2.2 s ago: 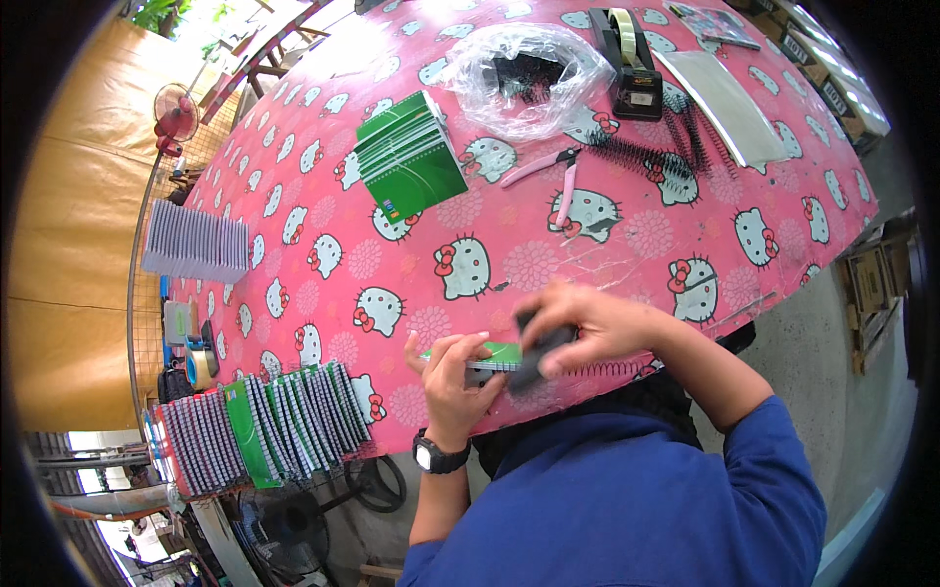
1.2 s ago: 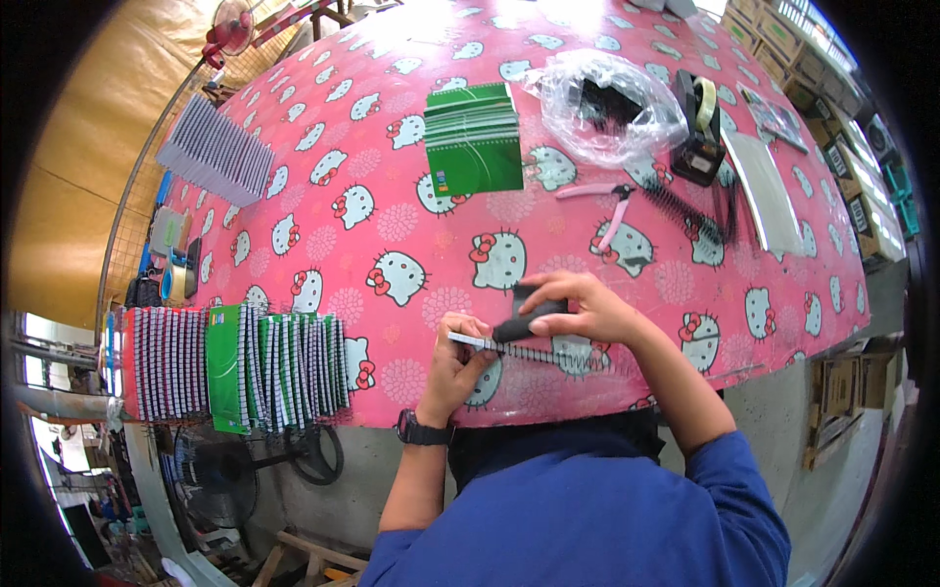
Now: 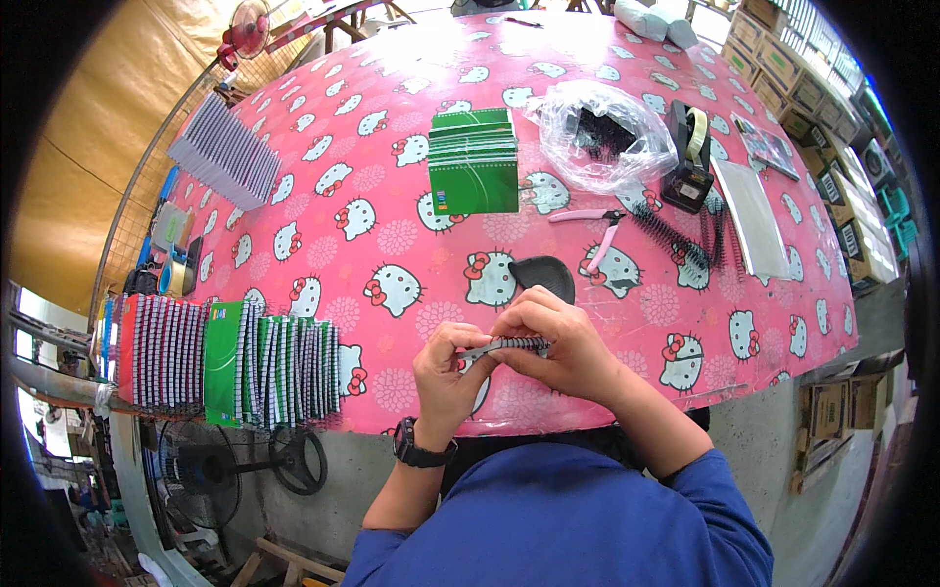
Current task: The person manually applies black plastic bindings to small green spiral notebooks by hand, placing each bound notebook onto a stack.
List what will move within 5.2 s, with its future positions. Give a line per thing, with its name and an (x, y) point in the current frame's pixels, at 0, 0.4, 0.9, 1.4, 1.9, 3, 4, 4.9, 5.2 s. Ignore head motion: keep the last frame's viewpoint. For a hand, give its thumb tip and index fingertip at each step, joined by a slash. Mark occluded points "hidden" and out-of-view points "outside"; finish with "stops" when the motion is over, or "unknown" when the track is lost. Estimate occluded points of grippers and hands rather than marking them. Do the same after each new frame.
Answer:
black rubber pad: (545, 276) (545, 276) (545, 276) (545, 276) (571, 280) (618, 308) (618, 308) (559, 340) (566, 351)
small green notebook: (502, 348) (504, 361) (485, 355) (216, 361) stops
small green notebook: (474, 189) (474, 189) (474, 189) (474, 189) (474, 189) (498, 336) (486, 347) (500, 356) (503, 345)
black spiral binding coil: (508, 343) (514, 357) (484, 349) (236, 362) stops
black spiral binding coil: hidden hidden hidden hidden hidden hidden (557, 360) (588, 382) (596, 376)
left hand: (501, 355)/(484, 341) (500, 369)/(487, 356) (473, 358)/(465, 345) (202, 403)/(189, 411) (457, 215)/(454, 195) (497, 340)/(498, 329) (530, 365)/(531, 346) (502, 362)/(488, 346) (510, 352)/(493, 340)
right hand: (500, 356)/(498, 331) (501, 374)/(509, 349) (488, 371)/(484, 346) outside (565, 318)/(559, 273) (650, 241)/(649, 214) (557, 357)/(544, 335) (568, 369)/(552, 336) (591, 366)/(560, 344)

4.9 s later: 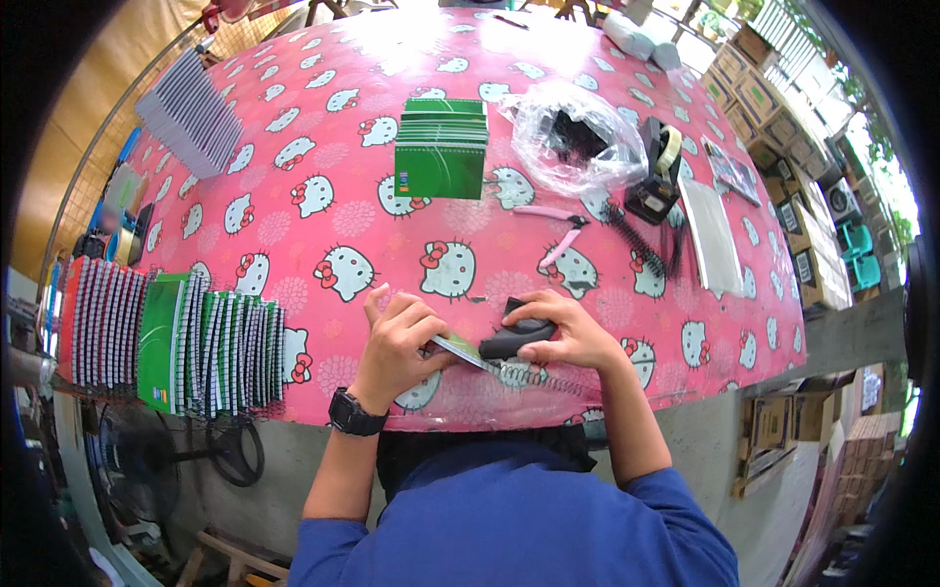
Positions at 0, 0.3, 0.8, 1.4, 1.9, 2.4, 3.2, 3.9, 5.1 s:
black rubber pad: (517, 335) (528, 346) (518, 333) (492, 299) (506, 274) stops
small green notebook: (452, 348) (455, 337) (449, 322) (466, 334) (470, 337) (479, 327) (381, 340) (161, 340) (161, 340)
small green notebook: (439, 172) (439, 172) (439, 172) (439, 172) (439, 172) (439, 172) (439, 172) (439, 172) (423, 323)
black spiral binding coil: (540, 380) (550, 374) (534, 363) (481, 339) (472, 328) (488, 322) (379, 311) (184, 341) (184, 341)
left hand: (454, 354)/(441, 337) (463, 345)/(447, 331) (469, 327)/(423, 269) (470, 345)/(438, 311) (470, 341)/(438, 307) (476, 334)/(463, 320) (327, 338)/(291, 315) (211, 182)/(201, 150) (448, 329)/(445, 314)
right hand: (524, 365)/(507, 331) (551, 363)/(518, 339) (534, 349)/(502, 323) (498, 309)/(493, 289) (512, 293)/(519, 249) (476, 331)/(486, 306) (465, 382)/(491, 271) (553, 311)/(555, 295) (620, 241)/(625, 234)

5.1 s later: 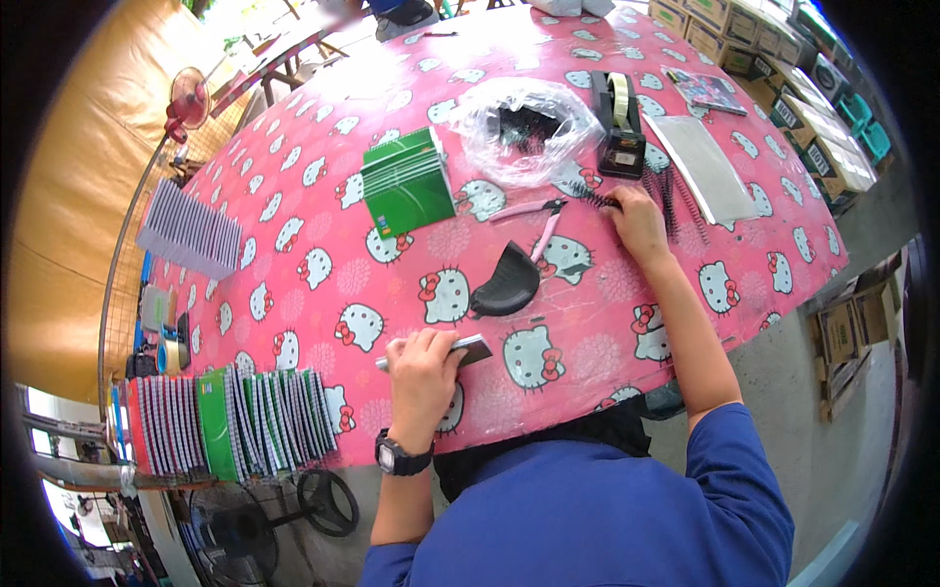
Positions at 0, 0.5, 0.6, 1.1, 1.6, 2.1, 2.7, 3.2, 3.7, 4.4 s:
black rubber pad: (508, 285) (508, 285) (508, 285) (508, 285) (508, 285) (499, 293) (514, 347) (497, 366) (484, 373) (481, 309)
small green notebook: (438, 354) (447, 361) (447, 360) (444, 361) (447, 366) (451, 368) (466, 374) (448, 375) (461, 367) (490, 352)
black spiral binding coil: (605, 200) (522, 325) (532, 335) (527, 338) (523, 355) (544, 376) (532, 374) (534, 385) (532, 381) (486, 349)
left hand: (458, 353)/(451, 340) (478, 359)/(475, 343) (479, 358)/(479, 344) (478, 359)/(473, 351) (492, 369)/(485, 350) (512, 389)/(488, 361) (491, 378)/(471, 370) (468, 364)/(398, 337) (476, 381)/(438, 365) (479, 359)/(453, 347)
right hand: (609, 209)/(612, 199) (534, 323)/(511, 300) (527, 348)/(508, 330) (525, 345)/(507, 335) (515, 354)/(497, 332) (501, 326)/(499, 277) (518, 363)/(502, 344) (516, 381)/(480, 358) (496, 384)/(474, 365) (476, 336)/(473, 285)

